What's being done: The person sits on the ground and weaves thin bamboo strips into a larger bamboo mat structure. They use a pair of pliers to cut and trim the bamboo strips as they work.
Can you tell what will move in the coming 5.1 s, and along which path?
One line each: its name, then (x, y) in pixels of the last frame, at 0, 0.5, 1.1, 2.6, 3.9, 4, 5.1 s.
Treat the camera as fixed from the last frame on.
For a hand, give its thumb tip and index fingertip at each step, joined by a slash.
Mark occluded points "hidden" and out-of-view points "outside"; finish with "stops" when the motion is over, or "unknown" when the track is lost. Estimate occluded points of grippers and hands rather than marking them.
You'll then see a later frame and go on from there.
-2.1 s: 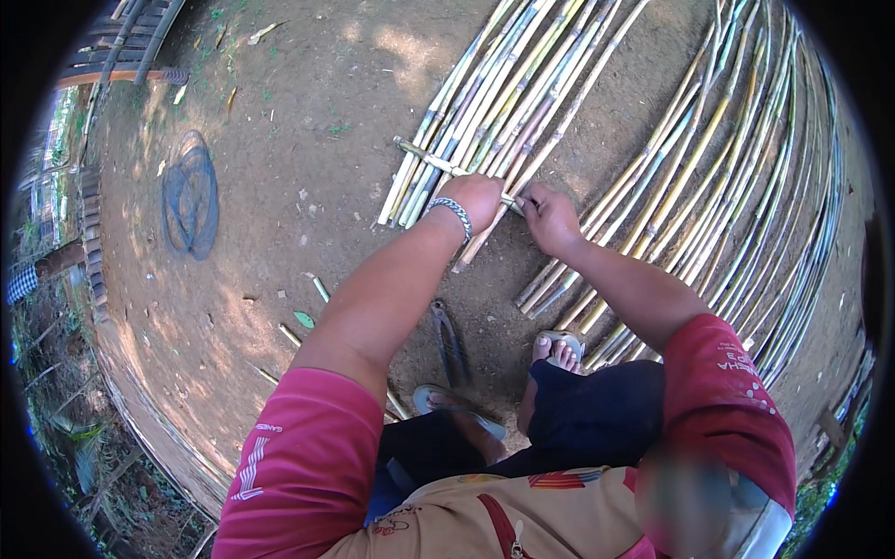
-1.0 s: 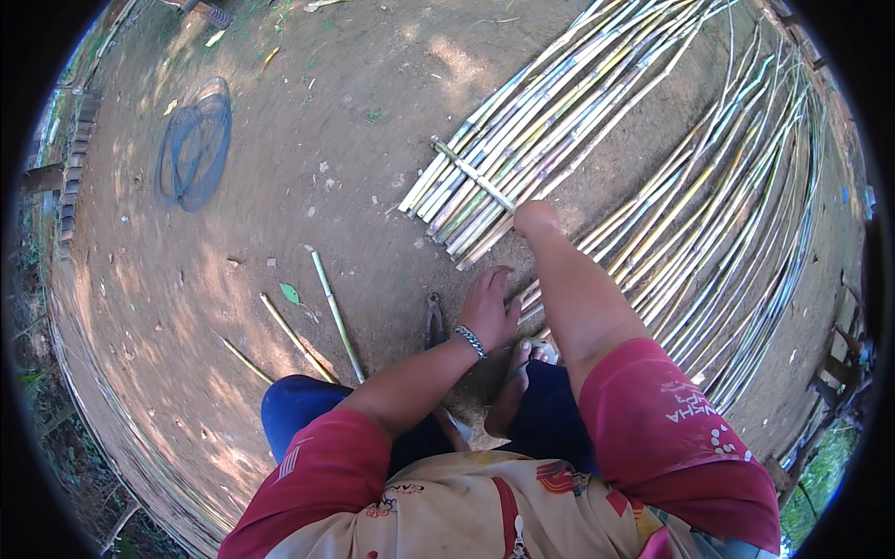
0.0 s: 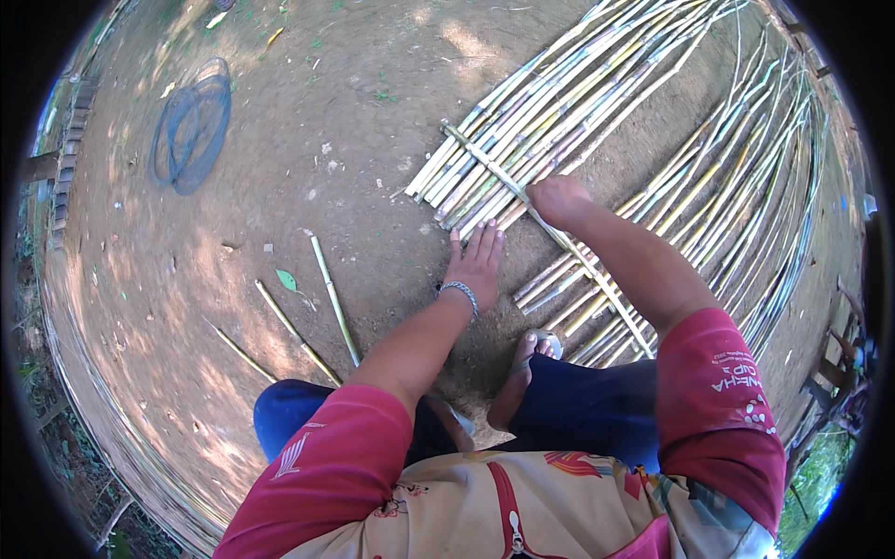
dark metal pliers: (439, 310) (436, 306) (522, 279) (587, 190) (566, 223) (565, 223) (564, 247)
left hand: (493, 277)/(496, 232) (452, 327)/(421, 312) (532, 283)/(520, 286) (530, 194)/(525, 190) (553, 227)/(514, 170) (553, 229)/(513, 170) (537, 220)/(504, 181)
right hand: (539, 203)/(538, 202) (603, 230)/(610, 220) (531, 317)/(533, 294) (599, 210)/(586, 193) (598, 250)/(597, 249) (595, 254)/(592, 248) (568, 253)/(556, 267)

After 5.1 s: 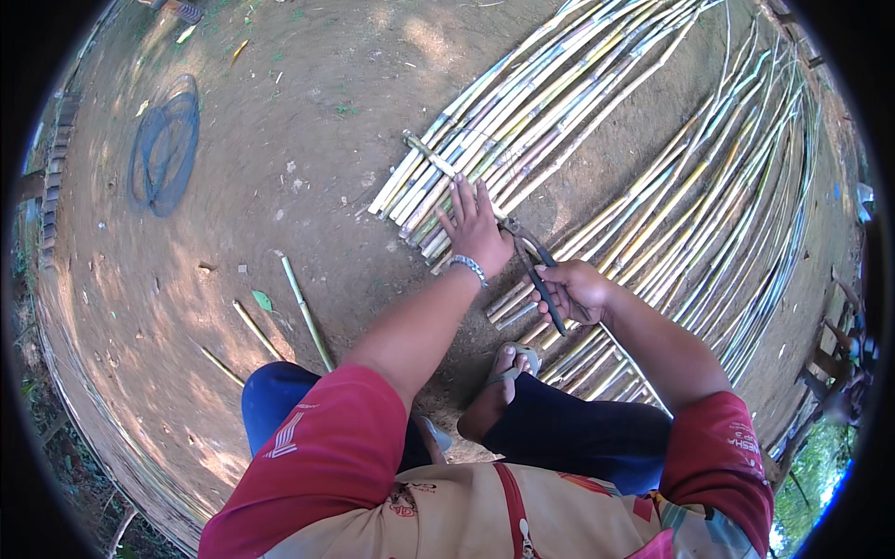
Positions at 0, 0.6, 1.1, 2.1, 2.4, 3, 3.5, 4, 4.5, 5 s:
dark metal pliers: (533, 266) (563, 206) (551, 244) (551, 248) (558, 249) (564, 241) (544, 222) (547, 228) (542, 230) (529, 228)
left hand: (510, 230)/(473, 191) (541, 197)/(546, 198) (547, 221)/(561, 239) (554, 229)/(558, 239) (549, 217)/(558, 225) (545, 209)/(557, 218) (496, 190)/(491, 194) (544, 198)/(550, 199) (517, 178)/(519, 172) (496, 206)/(491, 175)
right hand: (540, 267)/(528, 282) (589, 229)/(589, 210) (569, 276)/(577, 277) (556, 289)/(562, 291) (557, 288)/(569, 287) (582, 270)/(584, 250) (597, 245)/(589, 236) (570, 256)/(577, 254) (589, 258)/(587, 247) (566, 254)/(577, 258)

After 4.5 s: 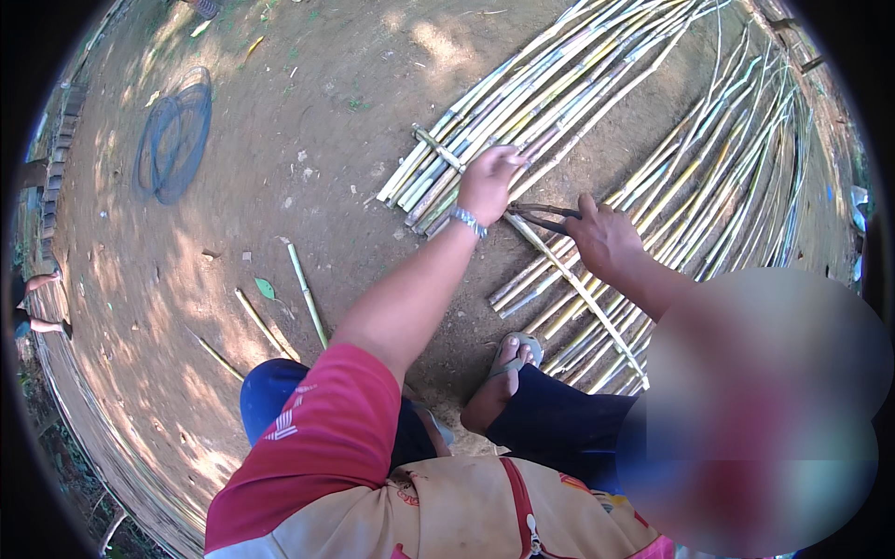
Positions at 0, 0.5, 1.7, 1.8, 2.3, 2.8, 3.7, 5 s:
dark metal pliers: (543, 217) (531, 214) (533, 241) (539, 245) (544, 212) (544, 203) (547, 203) (528, 211)
left hand: (519, 167)/(520, 164) (497, 197)/(492, 169) unknown
right hand: (588, 242)/(586, 233) (567, 238)/(577, 242) (545, 268)/(551, 271) (547, 276)/(554, 270) (596, 238)/(583, 220) (591, 219)/(580, 204) (595, 222)/(583, 206) (571, 226)/(585, 231)

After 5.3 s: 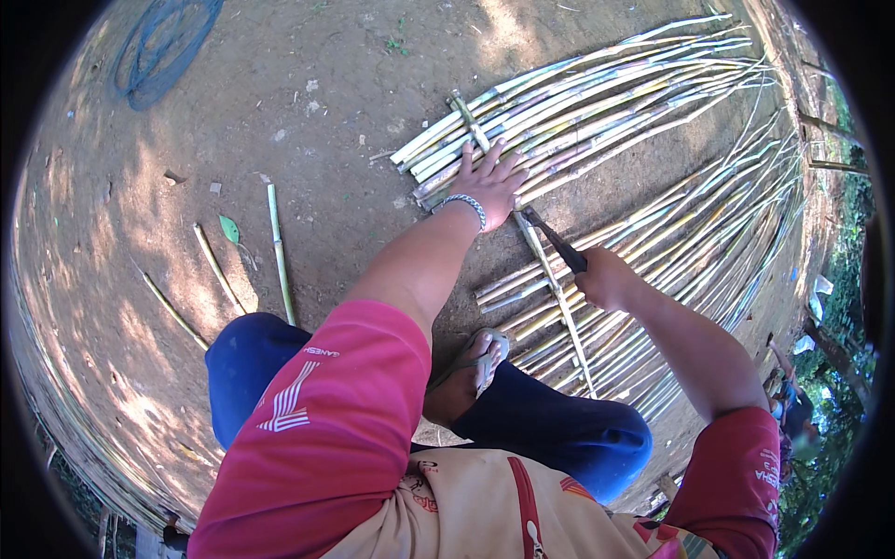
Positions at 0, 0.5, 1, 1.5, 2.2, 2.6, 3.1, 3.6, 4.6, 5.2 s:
dark metal pliers: (557, 242) (556, 250) (553, 244) (550, 243) (562, 259) (531, 247) (533, 252) (528, 316) (469, 432) (392, 412)
left hand: (508, 195)/(523, 170) (511, 196)/(523, 171) (511, 245)/(519, 223) (556, 294)/(561, 301) (548, 235)/(560, 245) (559, 250)/(558, 257) (557, 266)/(547, 282) (542, 300)/(504, 312) (445, 376)/(437, 375) (400, 382)/(400, 365)
right hand: (581, 276)/(584, 277) (570, 274)/(562, 279) (562, 258)/(561, 270) (554, 257)/(553, 269) (564, 269)/(559, 276) (581, 283)/(588, 278) (566, 318)/(573, 323) (518, 356)/(515, 364) (472, 500)/(471, 485) (387, 488)/(406, 457)

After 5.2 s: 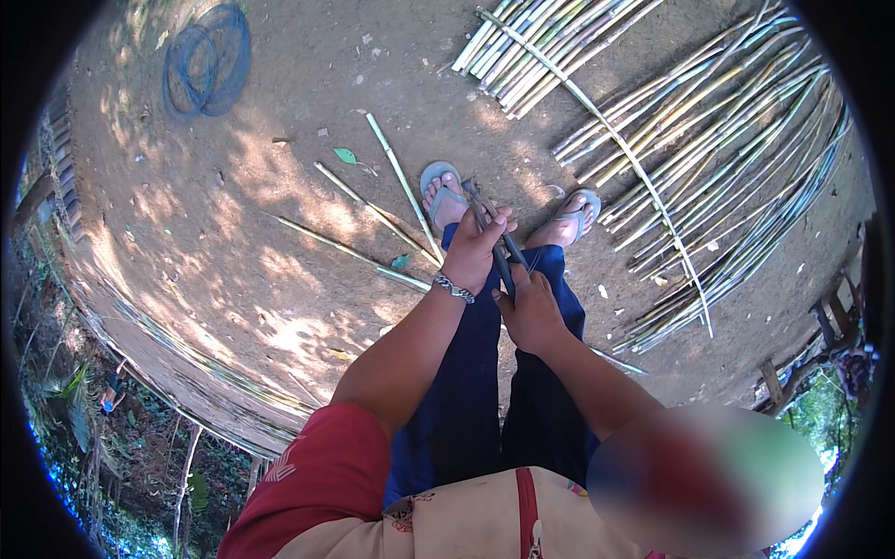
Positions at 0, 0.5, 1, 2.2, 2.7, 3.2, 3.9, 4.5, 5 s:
dark metal pliers: (494, 238) (469, 227) (520, 294) (589, 101) (557, 152) (530, 135) (519, 147) (490, 134) (484, 94)
short piece of thin wire: (537, 263) (536, 263) (533, 248) (523, 274) (552, 298) (565, 296) (576, 299) stops
left hand: (495, 213)/(495, 205) (465, 193)/(472, 187) (522, 251)/(543, 240) (530, 286)/(537, 291) (547, 286)/(551, 289) (559, 284)/(565, 287) (571, 284)/(572, 290) stops
right hand: (496, 297)/(509, 274) (537, 283)/(522, 285) (545, 240)/(541, 234) (594, 131)/(600, 116) (568, 177)/(575, 152) (545, 170)/(547, 153) (540, 165)/(538, 148) (515, 151)/(513, 135) (499, 121)/(501, 108)

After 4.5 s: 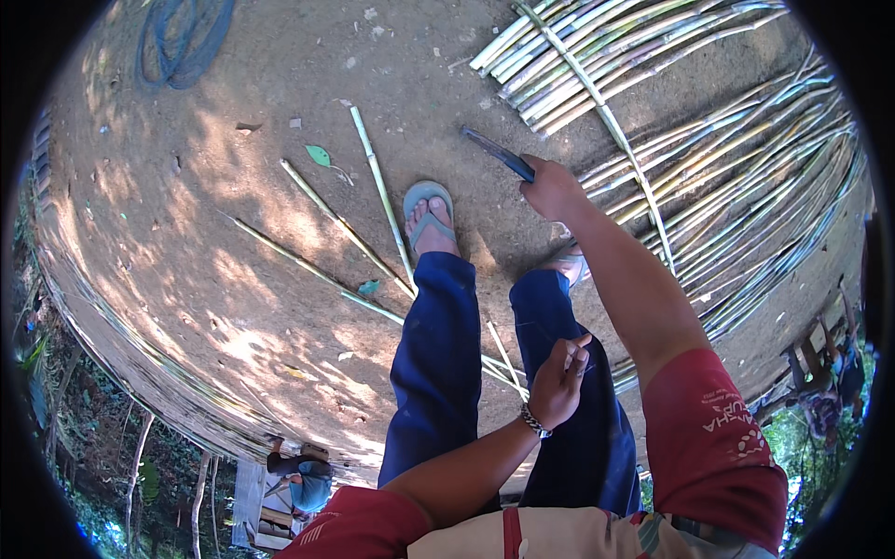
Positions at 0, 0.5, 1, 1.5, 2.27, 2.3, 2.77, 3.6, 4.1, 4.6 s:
dark metal pliers: (501, 154) (503, 103) (497, 97) (495, 105) (488, 128) (493, 128) (600, 277) (592, 446) (656, 556) outside
short piece of thin wire: (583, 368) (585, 367) (591, 364) (589, 363) (587, 366) (589, 366) (508, 377) (431, 519) hidden hidden
left hand: (582, 352)/(579, 357) (584, 351)/(579, 358) (588, 349)/(583, 356) (587, 347)/(581, 354) (589, 348)/(584, 356) (589, 348)/(584, 355) (507, 352)/(514, 350) (440, 545)/(435, 492) outside/(677, 542) outside
right hand: (529, 179)/(528, 159) (517, 140)/(520, 125) (510, 134)/(515, 121) (513, 134)/(515, 116) (509, 159)/(509, 137) (511, 162)/(513, 141) (592, 302)/(603, 297) (570, 469)/(576, 451) outside/(648, 540) outside

